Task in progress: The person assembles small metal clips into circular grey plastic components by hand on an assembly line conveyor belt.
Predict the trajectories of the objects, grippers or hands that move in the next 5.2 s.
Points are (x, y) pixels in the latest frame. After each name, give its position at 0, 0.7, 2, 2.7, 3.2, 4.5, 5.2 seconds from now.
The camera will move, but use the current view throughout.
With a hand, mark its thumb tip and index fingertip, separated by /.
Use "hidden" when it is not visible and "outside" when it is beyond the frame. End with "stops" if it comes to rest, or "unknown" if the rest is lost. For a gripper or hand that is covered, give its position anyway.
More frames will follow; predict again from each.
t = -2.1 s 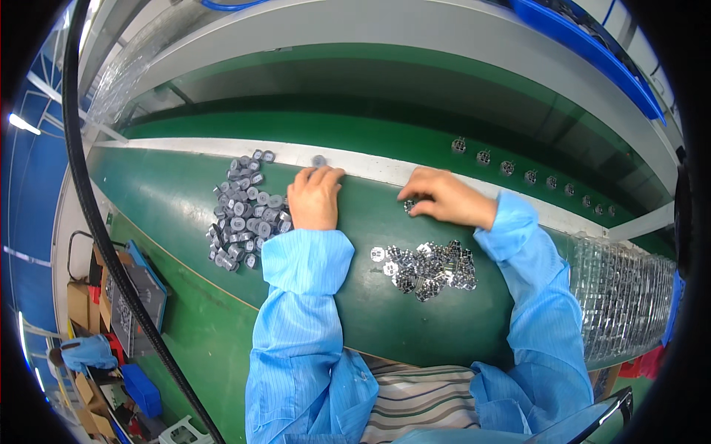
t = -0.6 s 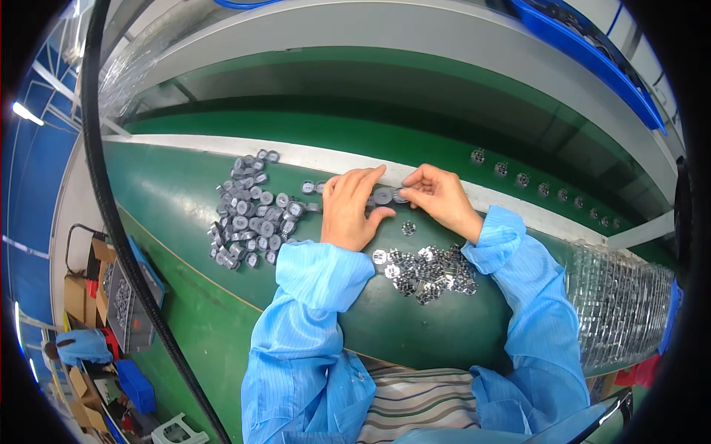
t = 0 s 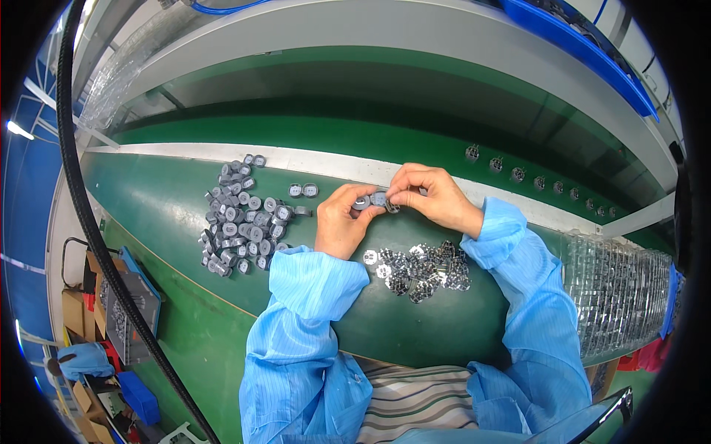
grey plastic housing: (378, 200) (385, 207) (487, 168) stops
grey plastic housing: (361, 203) hidden (346, 184) (376, 197) (383, 206) (453, 158) (453, 158)
grey plastic housing: hidden hidden hidden hidden hidden (358, 203) (383, 204)
round metal clip: hidden hidden (398, 213) (391, 191) (387, 205) hidden hidden
round metal clip: hidden hidden hidden (399, 216) (399, 216) (399, 216) (386, 204)
left hand: (381, 207)/(374, 188) (393, 213)/(387, 193) (357, 187)/(352, 170) (378, 206)/(377, 184) (384, 213)/(386, 192) (362, 209)/(358, 193) (386, 213)/(381, 192)
right hand: (391, 211)/(391, 206) (392, 200)/(387, 189) (402, 212)/(397, 208) (402, 196)/(403, 194) (398, 203)/(403, 195) (416, 189)/(411, 179) (390, 201)/(398, 195)

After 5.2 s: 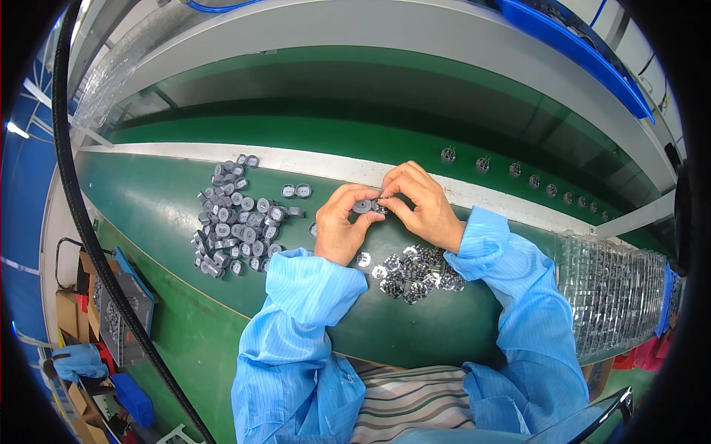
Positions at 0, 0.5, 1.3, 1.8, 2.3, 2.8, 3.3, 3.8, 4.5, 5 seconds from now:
grey plastic housing: (377, 205) (380, 207) (436, 164) stops
grey plastic housing: (361, 206) (365, 210) (329, 185) (337, 186) (353, 193) (376, 206) (412, 161) (441, 157) stops
grey plastic housing: hidden hidden hidden hidden hidden hidden hidden (348, 213) (344, 186) (356, 195)
round metal clip: (363, 259) (363, 259) (360, 261) (386, 220) (390, 223) (381, 205) hidden hidden hidden hidden
left hand: (380, 214)/(375, 194) (381, 212)/(378, 193) (324, 178)/(338, 166) (339, 181)/(350, 166) (361, 196)/(356, 175) (377, 214)/(378, 192) (376, 226)/(359, 184) (351, 222)/(348, 203) (353, 192)/(348, 172) (369, 203)/(361, 179)
right hand: (384, 202)/(392, 196) (388, 199)/(390, 193) (373, 267)/(372, 263) (397, 216)/(396, 215) (392, 221)/(397, 213) (389, 201)/(395, 195) (419, 161)/(418, 156) (403, 228)/(400, 217) (394, 221)/(389, 212) (395, 222)/(399, 217)

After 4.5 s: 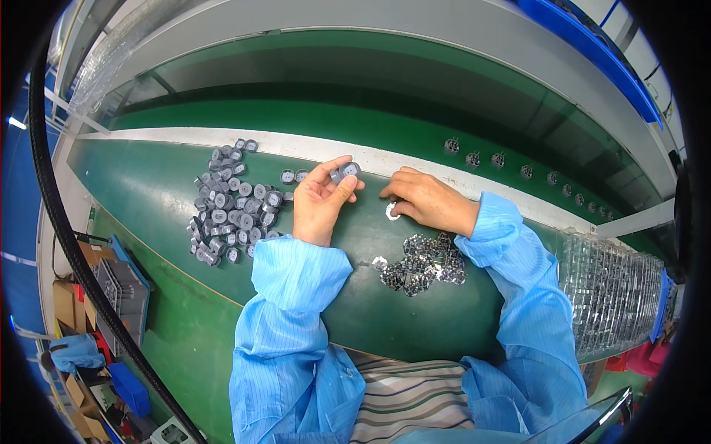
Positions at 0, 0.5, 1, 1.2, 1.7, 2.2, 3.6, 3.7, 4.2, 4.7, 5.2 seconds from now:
grey plastic housing: (350, 171) (363, 181) (382, 198) (380, 199) (431, 142) (474, 154) stops
grey plastic housing: (337, 175) hidden hidden hidden (353, 182) (356, 183) (383, 199) (383, 198) (382, 199) (393, 186) (441, 167)
grey plastic housing: hidden hidden (315, 214) (315, 214) (315, 214) (315, 214) (315, 214) (315, 214) (315, 214) (315, 214) (333, 210)
round metal clip: (392, 210) (391, 214) (386, 198) (384, 198) hidden hidden hidden hidden hidden hidden hidden
round metal clip: hidden hidden (390, 224) (390, 224) (390, 224) (388, 227) (384, 199) (383, 198) (382, 199) hidden hidden
left hand: (355, 179)/(349, 159) (370, 190)/(363, 166) (385, 208)/(382, 181) (383, 210)/(382, 185) (366, 188)/(363, 165) (368, 190)/(364, 167) (368, 184)/(393, 187) (367, 184)/(391, 187) (370, 187)/(394, 191) (380, 196)/(369, 173) (344, 222)/(344, 198)
right hand: (395, 210)/(391, 201) (397, 211)/(401, 206) (390, 194)/(397, 188) (389, 195)/(394, 186) (432, 143)/(431, 137) (390, 227)/(392, 218) (388, 196)/(396, 188) (388, 195)/(398, 188) (388, 198)/(396, 189) (397, 179)/(396, 171) (425, 179)/(424, 167)

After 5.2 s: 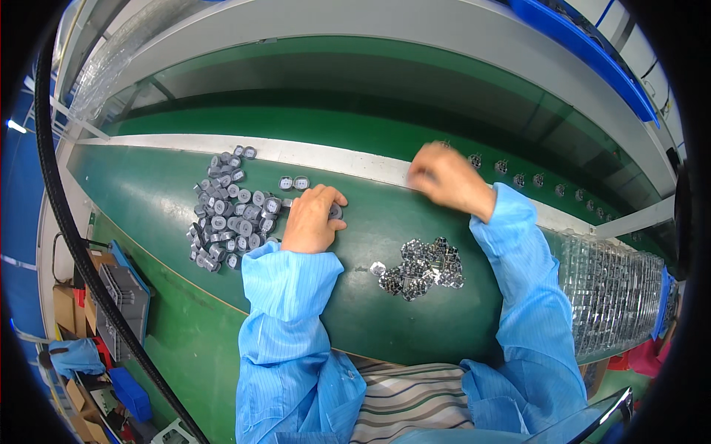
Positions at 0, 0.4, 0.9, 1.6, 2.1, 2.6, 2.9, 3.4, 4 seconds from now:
grey plastic housing: (436, 172) (473, 156) stops
grey plastic housing: (334, 211) (354, 203) (375, 200) (365, 192) (377, 206) (379, 208) (385, 202) (438, 156) (438, 156)
grey plastic housing: (330, 216) (345, 212) (363, 208) (351, 200) (362, 209) (365, 209) (371, 204) (360, 197) (364, 195)
round metal clip: hidden (399, 240) (397, 226) (395, 205) (379, 205) (381, 204) hidden hidden hidden
left hand: (342, 227)/(342, 204) (353, 214)/(347, 194) (363, 192)/(377, 194) (370, 202)/(371, 179) (383, 215)/(375, 194) (382, 217)/(378, 197) (379, 208)/(371, 192) (364, 204)/(368, 184) (369, 205)/(366, 181)
right hand: (422, 184)/(420, 172) (398, 233)/(404, 229) (387, 204)/(386, 189) (387, 193)/(392, 190) (383, 202)/(390, 197) (384, 205)/(395, 199) (389, 188)/(390, 184) (421, 197)/(427, 192) (398, 207)/(398, 202)

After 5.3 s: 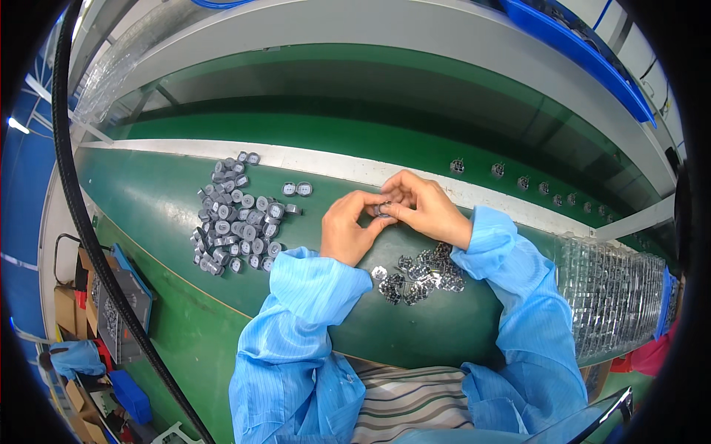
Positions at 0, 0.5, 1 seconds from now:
grey plastic housing: (380, 209) (414, 183) (444, 160)
grey plastic housing: (304, 189) (328, 196) (350, 203)
left hand: (389, 221)/(380, 201) (322, 203)/(324, 189) (349, 211)/(346, 193)
right hand: (387, 208)/(387, 202) (423, 167)/(427, 163) (383, 241)/(391, 234)

